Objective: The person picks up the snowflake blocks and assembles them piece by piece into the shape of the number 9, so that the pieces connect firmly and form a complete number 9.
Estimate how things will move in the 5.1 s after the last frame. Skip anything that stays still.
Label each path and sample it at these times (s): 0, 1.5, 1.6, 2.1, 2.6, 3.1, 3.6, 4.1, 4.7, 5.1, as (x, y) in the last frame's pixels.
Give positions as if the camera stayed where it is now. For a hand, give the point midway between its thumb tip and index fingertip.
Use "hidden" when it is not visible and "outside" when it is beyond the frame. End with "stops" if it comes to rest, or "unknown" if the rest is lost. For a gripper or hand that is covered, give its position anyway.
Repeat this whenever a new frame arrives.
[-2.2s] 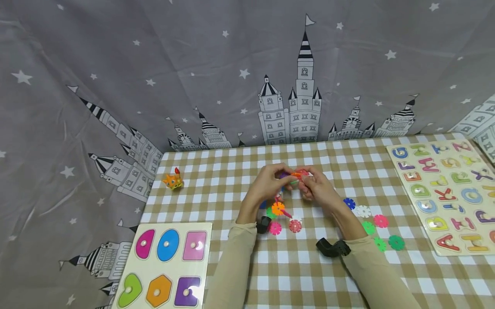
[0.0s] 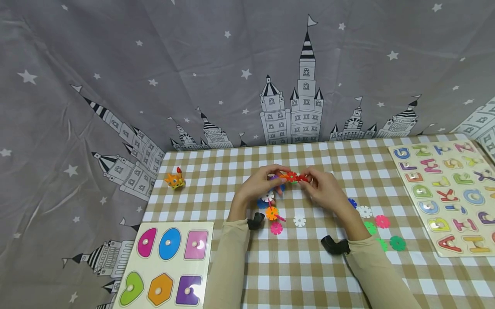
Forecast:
red snowflake block: (300, 178) (285, 170) (285, 170) (286, 169) (292, 174) (293, 175) (294, 176) (295, 175) (286, 174) (281, 174)
white snowflake block: (299, 221) (299, 221) (298, 218) (301, 196) (304, 176) (304, 175) (304, 175) (304, 174) (295, 172) (289, 172)
left hand: (279, 175) (270, 171) (271, 171) (273, 170) (279, 176) (280, 177) (280, 178) (282, 176) (277, 175) (272, 174)
right hand: (290, 181) (289, 218) (289, 217) (291, 197) (295, 172) (295, 172) (294, 172) (294, 172) (291, 171) (285, 177)

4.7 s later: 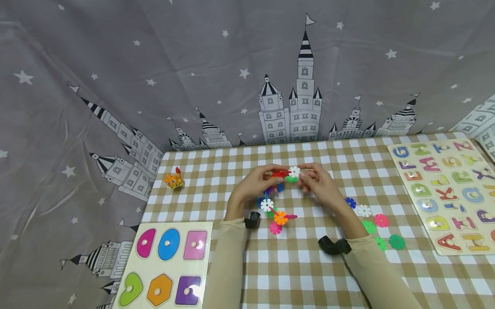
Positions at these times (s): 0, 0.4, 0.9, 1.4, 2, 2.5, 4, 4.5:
multicolored snowflake block chain: (271, 196) (267, 195) (270, 197) (272, 197) (274, 199) (275, 199) stops
right hand: (290, 170) (284, 176) (285, 183) (292, 179) (292, 177) (290, 176) stops

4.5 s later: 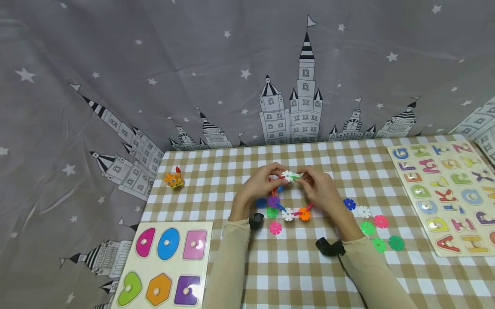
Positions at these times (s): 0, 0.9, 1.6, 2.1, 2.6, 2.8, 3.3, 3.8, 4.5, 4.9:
multicolored snowflake block chain: (277, 202) (255, 197) (260, 199) (263, 199) (265, 198) (265, 199) (265, 199) (266, 201) (253, 197) (249, 198)
white snowflake block: (287, 175) (260, 167) (265, 172) (268, 169) (269, 169) (270, 170) (272, 172) (273, 174) (259, 168) (261, 170)
green snowflake block: (295, 176) (268, 169) (274, 173) (277, 171) (279, 170) (279, 171) (280, 172) (281, 173) (267, 167) (270, 171)
blue snowflake block: hidden (278, 188) (284, 174) (287, 172) (290, 171) (289, 172) (288, 172) (288, 174) (275, 167) (278, 171)
left hand: (278, 175) (253, 168) (262, 171) (264, 169) (265, 171) (267, 171) (269, 172) (271, 176) (258, 168) (259, 170)
right hand: (288, 175) (268, 189) (278, 171) (280, 169) (282, 167) (281, 168) (280, 170) (280, 170) (269, 182) (258, 187)

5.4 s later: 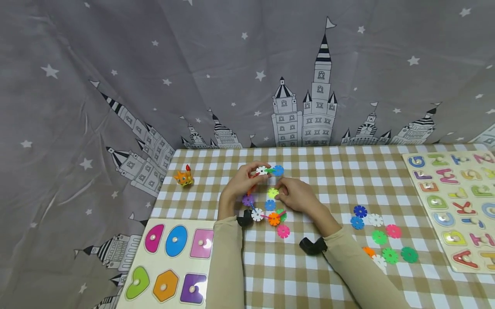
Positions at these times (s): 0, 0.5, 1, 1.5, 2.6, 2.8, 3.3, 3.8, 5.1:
multicolored snowflake block chain: (252, 199) (254, 201) (267, 207) (269, 208) (276, 207) (277, 207) (273, 204) (261, 191) (274, 202)
white snowflake block: (261, 171) (258, 173) (266, 178) (268, 178) (271, 176) (271, 176) (265, 174) (245, 168) hidden
green snowflake block: (270, 171) (267, 172) (273, 176) (275, 177) (278, 176) (279, 175) (272, 173) (250, 164) hidden
blue snowflake block: (278, 171) (274, 171) (281, 175) (283, 175) (286, 175) (287, 175) (280, 170) (257, 160) (278, 169)
lime yellow snowflake block: (272, 193) (280, 189) (293, 179) (292, 178) (294, 177) (293, 177) (289, 173) (265, 159) (287, 171)
green snowflake block: (282, 215) (282, 215) (282, 215) (282, 215) (282, 215) (282, 215) (282, 215) (282, 215) (318, 181)
left hand: (261, 172) (258, 174) (269, 175) (272, 177) (277, 175) (277, 175) (271, 170) (248, 161) (269, 169)
right hand: (265, 193) (276, 191) (287, 181) (286, 180) (285, 178) (285, 179) (284, 174) (284, 203) (296, 178)

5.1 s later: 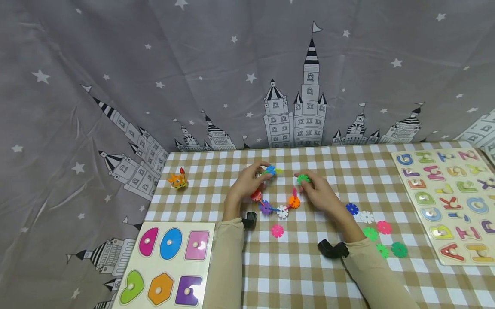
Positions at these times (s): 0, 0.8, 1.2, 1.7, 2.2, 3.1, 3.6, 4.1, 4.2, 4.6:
blue snowflake block: (271, 170) (281, 175) (281, 175) (279, 174) (282, 175) (259, 165) (251, 166) (254, 171) (255, 172) (263, 175)
lime yellow snowflake block: (279, 172) (290, 175) (290, 176) (289, 176) (291, 177) (266, 165) (259, 164) (262, 170) (263, 171) (270, 174)
green snowflake block: (302, 179) (301, 178) (300, 178) (299, 177) (299, 179) (274, 166) (266, 165) (270, 169) (270, 170) (278, 175)
pink snowflake block: (277, 231) (277, 231) (277, 231) (277, 231) (277, 231) (277, 231) (276, 231) (279, 225) (281, 213) (299, 185)
left hand: (262, 170) (274, 175) (274, 175) (273, 174) (276, 176) (252, 164) (244, 165) (250, 168) (251, 169) (258, 173)
right hand: (289, 178) (289, 175) (290, 173) (288, 174) (287, 176) (285, 179) (267, 232) (268, 226) (271, 215) (289, 185)

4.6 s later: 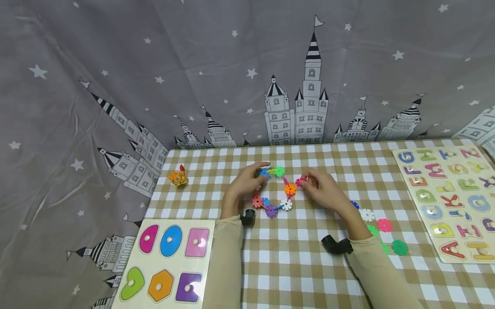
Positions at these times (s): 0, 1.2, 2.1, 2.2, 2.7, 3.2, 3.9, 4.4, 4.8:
multicolored snowflake block chain: (269, 205) (272, 212) (274, 211) (275, 211) (276, 213) (275, 214) (261, 198) (254, 193) (254, 193)
white snowflake block: hidden hidden (265, 197) (265, 197) (266, 199) (265, 199) (247, 189) (240, 186) (240, 186)
blue snowflake block: (265, 173) (269, 176) (272, 178) (272, 178) (273, 179) (273, 179) (245, 168) hidden hidden
lime yellow snowflake block: (271, 171) (276, 175) (279, 176) (279, 177) (279, 178) (280, 179) hidden hidden hidden
green snowflake block: (279, 172) (283, 176) (287, 176) (286, 176) (287, 177) (287, 179) (253, 161) (239, 159) (239, 159)
pink snowflake block: (301, 182) (298, 179) (298, 178) (298, 179) (297, 181) (296, 181) (263, 159) (247, 155) (246, 155)
blue snowflake block: (265, 203) (265, 203) (265, 203) (265, 203) (265, 203) (265, 203) (265, 203) (264, 203) (275, 214)
left hand: (259, 170) (273, 173) (278, 175) (278, 176) (280, 177) (281, 179) (247, 161) (232, 157) (233, 158)
right hand: (291, 182) (289, 177) (290, 178) (289, 178) (287, 180) (287, 181) (280, 188) (260, 207) (264, 214)

